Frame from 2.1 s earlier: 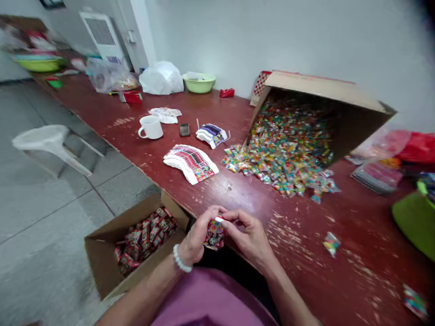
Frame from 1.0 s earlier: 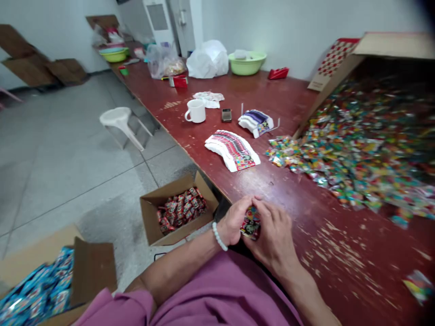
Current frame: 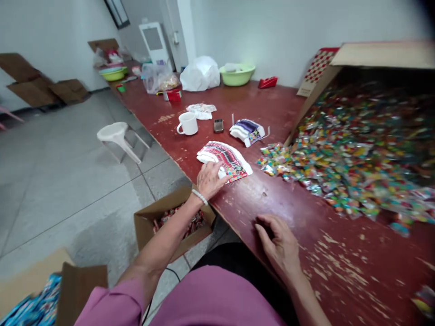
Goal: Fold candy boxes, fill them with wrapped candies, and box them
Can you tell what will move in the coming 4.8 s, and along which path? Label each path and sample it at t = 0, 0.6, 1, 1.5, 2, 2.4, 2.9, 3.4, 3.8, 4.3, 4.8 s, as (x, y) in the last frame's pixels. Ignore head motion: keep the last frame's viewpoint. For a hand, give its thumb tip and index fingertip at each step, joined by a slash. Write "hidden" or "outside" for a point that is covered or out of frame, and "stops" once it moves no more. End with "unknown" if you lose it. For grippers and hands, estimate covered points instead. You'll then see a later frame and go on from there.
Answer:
red candy box: (235, 171) (241, 175) (262, 246) (256, 244) (258, 253) (262, 258) (261, 242) (268, 236) (266, 255) stops
left hand: (231, 176)/(225, 164) (239, 183)/(236, 179) (267, 265)/(277, 269) (274, 264)/(275, 264) (263, 246)/(279, 267) (274, 281)/(276, 268) (280, 253)/(275, 256) (269, 239)/(259, 211) (269, 240)/(267, 229) (270, 237)/(268, 227) (265, 225)/(278, 240)
right hand: (260, 226)/(258, 219) (266, 219)/(269, 206) (271, 228)/(265, 217) (265, 241)/(256, 224) (272, 250)/(267, 238) (273, 265)/(274, 263) (274, 237)/(266, 237) (278, 233)/(282, 216) (280, 235)/(275, 238) (280, 239)/(276, 239) (275, 239)/(272, 238)

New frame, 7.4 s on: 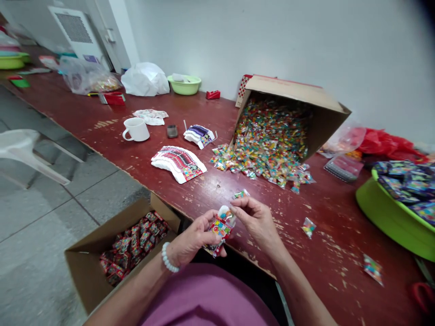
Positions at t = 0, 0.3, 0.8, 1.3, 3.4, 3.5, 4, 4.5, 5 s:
red candy box: (219, 231) (212, 225) (210, 225) (210, 226) hidden hidden hidden hidden hidden
red candy box: (191, 170) (191, 170) (191, 170) (191, 170) (191, 170) (191, 170) (191, 170) (192, 171) (201, 185)
clear packet of colorful candies: (228, 215) (220, 211) (217, 209) hidden hidden hidden hidden hidden hidden
left hand: (223, 240)/(227, 222) (213, 208)/(223, 213) (212, 204)/(220, 208) (211, 206)/(217, 211) (103, 215)/(108, 216) (102, 210)/(104, 207) (195, 177)/(190, 169) (194, 176)/(187, 169) (199, 190)/(195, 191)
right hand: (231, 208)/(230, 207) (238, 210)/(233, 205) (226, 216)/(224, 209) (223, 218)/(222, 217) (210, 220)/(213, 204) (213, 217)/(216, 204) (214, 216)/(211, 212) (214, 215)/(211, 213) (222, 204)/(226, 194)

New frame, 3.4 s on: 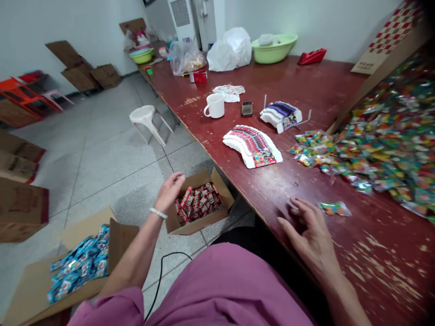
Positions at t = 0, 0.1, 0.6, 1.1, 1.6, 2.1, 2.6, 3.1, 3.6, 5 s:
red candy box: (263, 158) (263, 158) (263, 158) (266, 154) (279, 174) (296, 249) (300, 240) (288, 237) (294, 241) (319, 227)
left hand: (188, 173)/(189, 174) (187, 169)/(188, 167) (269, 163)/(266, 151) (267, 161)/(261, 151) (275, 179)/(268, 178) (310, 267)/(312, 275) (325, 260)/(322, 264) (310, 230)/(301, 257) (315, 271)/(306, 259) (322, 234)/(315, 202)
right hand: (282, 218)/(289, 201) (286, 216)/(291, 202) (286, 214)/(282, 209) (287, 214)/(283, 209) (306, 207)/(313, 196) (313, 226)/(304, 209) (315, 231)/(304, 211) (304, 239)/(302, 229) (303, 252)/(305, 262) (328, 229)/(334, 210)

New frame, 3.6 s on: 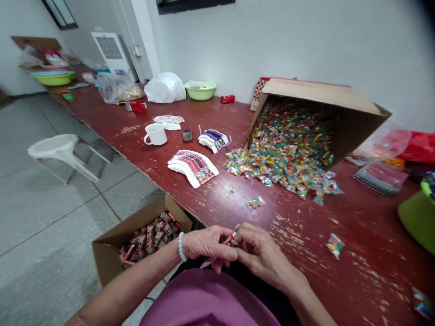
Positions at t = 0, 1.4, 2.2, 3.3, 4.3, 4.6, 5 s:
red candy box: (228, 243) (238, 223) (231, 239) (227, 241) (221, 212) (227, 224) (237, 241)
clear packet of colorful candies: (256, 203) (256, 203) (256, 203) (256, 203) (252, 212) (247, 217) (251, 217)
left hand: (239, 259)/(240, 254) (242, 228)/(237, 205) (239, 224)/(232, 213) (233, 214)/(245, 220) (221, 202)/(215, 196) (227, 224)/(222, 216) (243, 250)/(246, 233)
right hand: (236, 249)/(237, 256) (245, 222)/(248, 207) (247, 223)/(245, 224) (239, 225)/(235, 231) (260, 205)/(261, 205) (256, 210)/(256, 208) (263, 212)/(262, 209)

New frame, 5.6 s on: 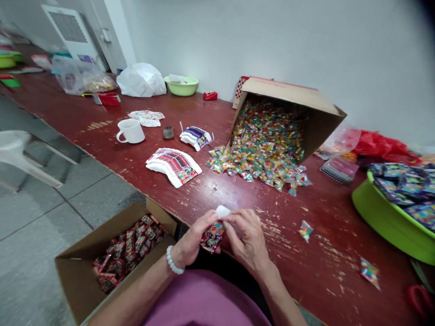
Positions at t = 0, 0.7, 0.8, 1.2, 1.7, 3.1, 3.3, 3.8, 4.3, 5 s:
red candy box: (213, 234) (209, 233) (207, 232) (207, 234) (207, 236) (201, 238) (203, 236) hidden hidden hidden
left hand: (218, 216)/(226, 221) (211, 212)/(218, 218) (211, 210)/(217, 216) (207, 206)/(222, 212) (207, 207)/(226, 212) (206, 215)/(213, 216) (205, 211)/(212, 214) (113, 222)/(114, 218) (172, 182)/(169, 173) (185, 181)/(181, 171)
right hand: (228, 223)/(223, 222) (220, 222)/(220, 222) (219, 220)/(220, 220) (219, 220)/(216, 216) (214, 221)/(214, 224) (197, 247)/(205, 218) (202, 242)/(201, 215) (204, 227)/(209, 205) (211, 226)/(210, 217) (213, 222)/(209, 216)

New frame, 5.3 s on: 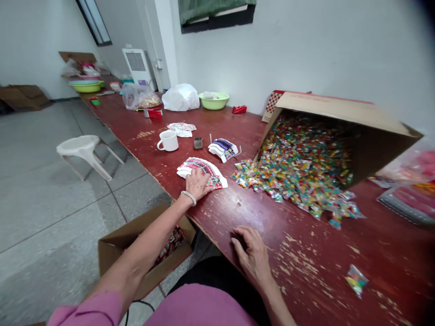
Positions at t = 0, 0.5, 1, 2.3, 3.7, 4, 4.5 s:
red candy box: (215, 182) (222, 208) (228, 216) (236, 251) (244, 246) (243, 245) (241, 256)
left hand: (213, 186)/(210, 177) (220, 206)/(213, 207) (226, 210)/(219, 211) (240, 263)/(256, 261) (250, 251)/(245, 237) (247, 247)/(242, 222) (249, 247)/(250, 244)
right hand: (237, 239)/(233, 232) (243, 228)/(248, 215) (242, 216)/(246, 210) (252, 245)/(257, 226) (255, 239)/(253, 249) (255, 239)/(255, 227) (254, 240)/(252, 235)

